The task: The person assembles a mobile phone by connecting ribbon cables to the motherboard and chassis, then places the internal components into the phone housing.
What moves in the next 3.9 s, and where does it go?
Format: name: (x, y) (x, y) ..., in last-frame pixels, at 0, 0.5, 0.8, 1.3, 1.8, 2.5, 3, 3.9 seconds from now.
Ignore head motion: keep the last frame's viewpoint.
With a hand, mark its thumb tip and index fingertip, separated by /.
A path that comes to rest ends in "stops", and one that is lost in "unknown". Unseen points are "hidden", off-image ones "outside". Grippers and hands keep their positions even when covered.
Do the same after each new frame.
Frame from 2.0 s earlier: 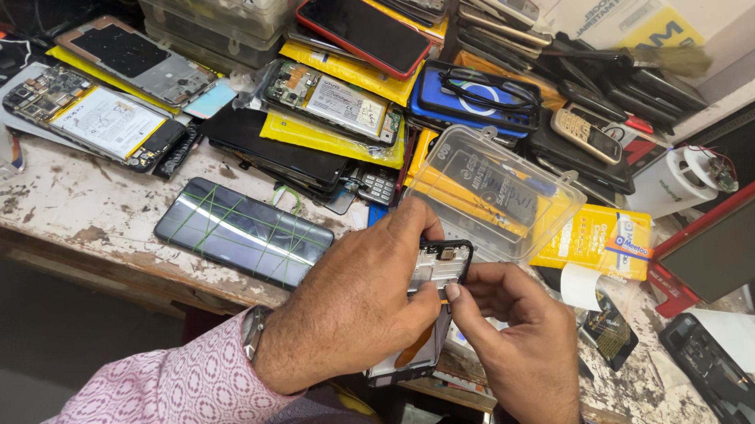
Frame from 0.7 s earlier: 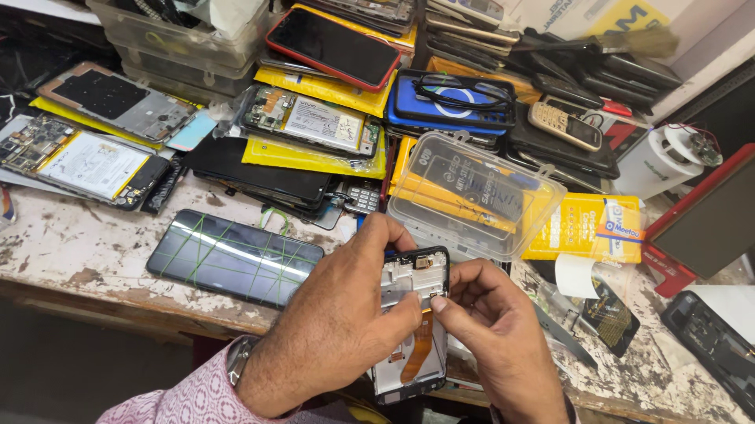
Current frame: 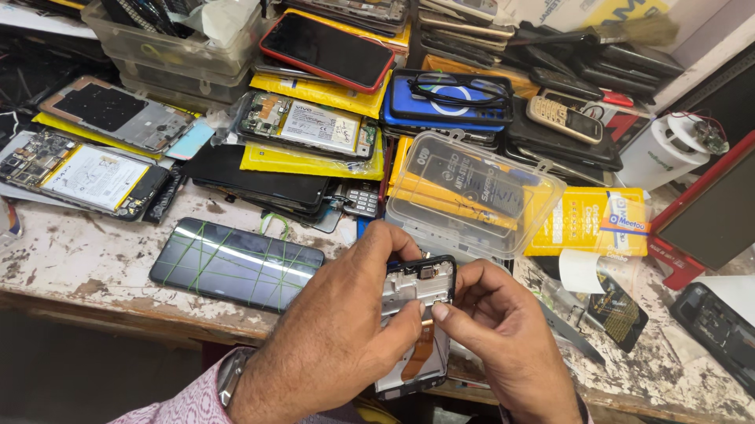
right hand: (440, 311)/(444, 293) (439, 310)/(441, 292) (440, 310)/(442, 293) (438, 308)/(441, 293) (433, 308)/(434, 291) (432, 307)/(432, 290) (434, 312)/(434, 295) (435, 318)/(424, 279)

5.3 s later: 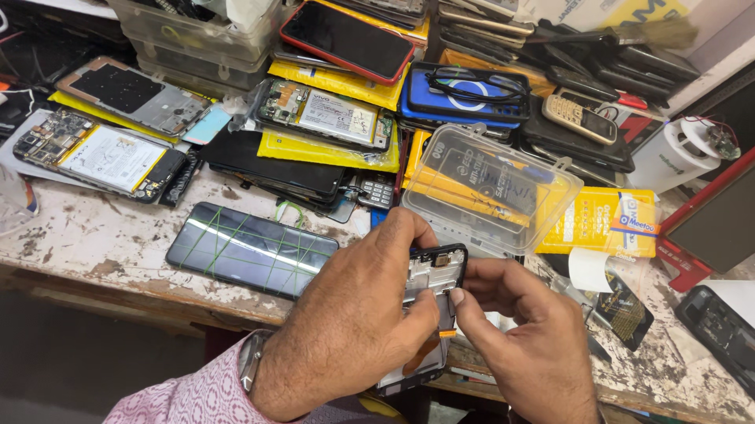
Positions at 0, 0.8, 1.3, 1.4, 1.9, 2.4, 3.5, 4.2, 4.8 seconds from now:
phone chassis with orange ribbon cables: (425, 316) (420, 317) (420, 317) (420, 317) (421, 320) (415, 328) (437, 313) (440, 301) (434, 303)
left hand: (430, 296)/(417, 246) (422, 295)/(413, 247) (417, 297)/(410, 247) (418, 297)/(410, 247) (417, 301)/(412, 248) (416, 295)/(404, 237) (427, 257)/(425, 213) (420, 303)/(428, 266) (414, 307)/(427, 264)
right hand: (459, 301)/(462, 276) (453, 302)/(460, 278) (451, 303)/(463, 282) (451, 303)/(460, 280) (450, 305)/(459, 282) (460, 309)/(456, 273) (481, 301)/(473, 274) (488, 301)/(487, 267) (496, 296)/(490, 265)

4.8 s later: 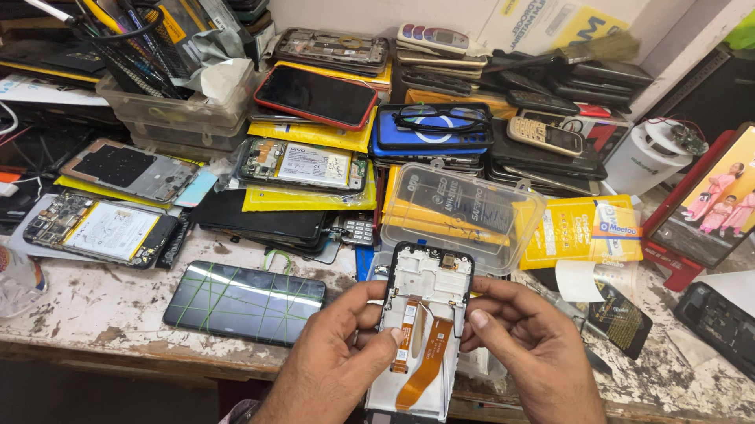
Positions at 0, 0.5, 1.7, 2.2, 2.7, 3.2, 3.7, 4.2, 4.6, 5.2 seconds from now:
phone chassis with orange ribbon cables: (420, 330) (422, 337) (407, 336) (425, 327) (422, 324) (415, 294) (396, 293) (396, 273) (396, 270) (413, 289)
left hand: (397, 336)/(408, 293) (398, 347)/(409, 300) (383, 340)/(395, 297) (394, 341)/(396, 293) (398, 337)/(395, 290) (388, 326)/(378, 282) (378, 325)/(356, 289) (381, 306)/(364, 265) (381, 296)/(366, 254) (395, 315)/(385, 275)
right hand: (479, 317)/(472, 286) (475, 294)/(468, 266) (491, 277)/(481, 256) (517, 339)/(517, 309) (483, 331)/(491, 293) (472, 332)/(486, 326) (465, 322)/(472, 321) (451, 307)/(466, 299) (452, 303)/(468, 290) (453, 283)/(465, 252)

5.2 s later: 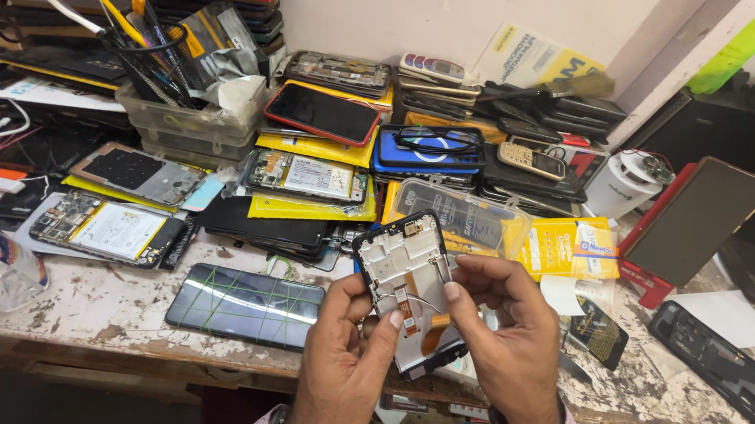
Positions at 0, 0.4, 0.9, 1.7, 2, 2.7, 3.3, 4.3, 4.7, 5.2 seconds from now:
phone chassis with orange ribbon cables: (413, 294) (413, 300) (412, 310) (333, 320) (358, 328) (287, 327) (294, 319) (309, 351) (331, 347) (351, 361)
small black motherboard: hidden hidden hidden (427, 336) (427, 336) (427, 336) (427, 336) (403, 327) (406, 326) (423, 325)
left hand: (396, 317)/(387, 280) (393, 322)/(384, 287) (392, 325)/(386, 280) (310, 335)/(304, 288) (330, 343)/(331, 290) (266, 330)/(249, 293) (270, 335)/(264, 292) (280, 359)/(281, 307) (301, 358)/(310, 311) (326, 373)/(338, 322)
right hand: (450, 289)/(462, 262) (447, 295)/(460, 268) (490, 319)/(484, 298) (576, 356)/(580, 342) (637, 358)/(643, 344) (686, 365)/(692, 353) (636, 355)/(639, 339) (415, 343)/(420, 319) (411, 349)/(410, 308) (420, 349)/(421, 297)

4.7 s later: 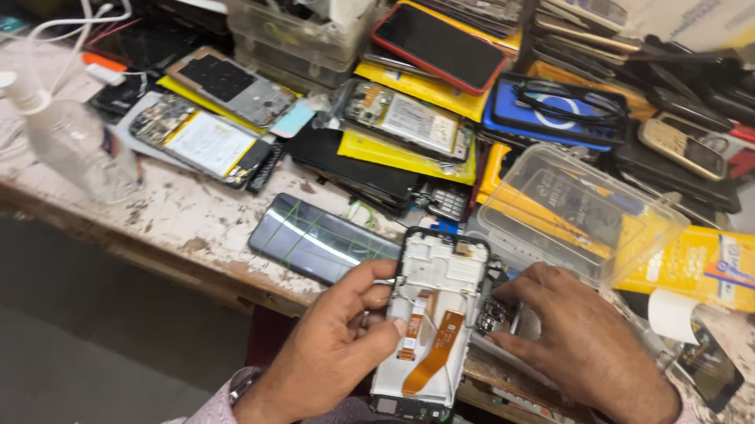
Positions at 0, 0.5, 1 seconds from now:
phone chassis with orange ribbon cables: (431, 322) (449, 342) (456, 354)
small black motherboard: (497, 313) (518, 318) (541, 319)
left hand: (399, 325)/(412, 277) (422, 347)/(438, 295) (427, 354)/(447, 303)
right hand: (499, 339)/(504, 295) (511, 343)/(520, 287) (556, 330)/(541, 311)

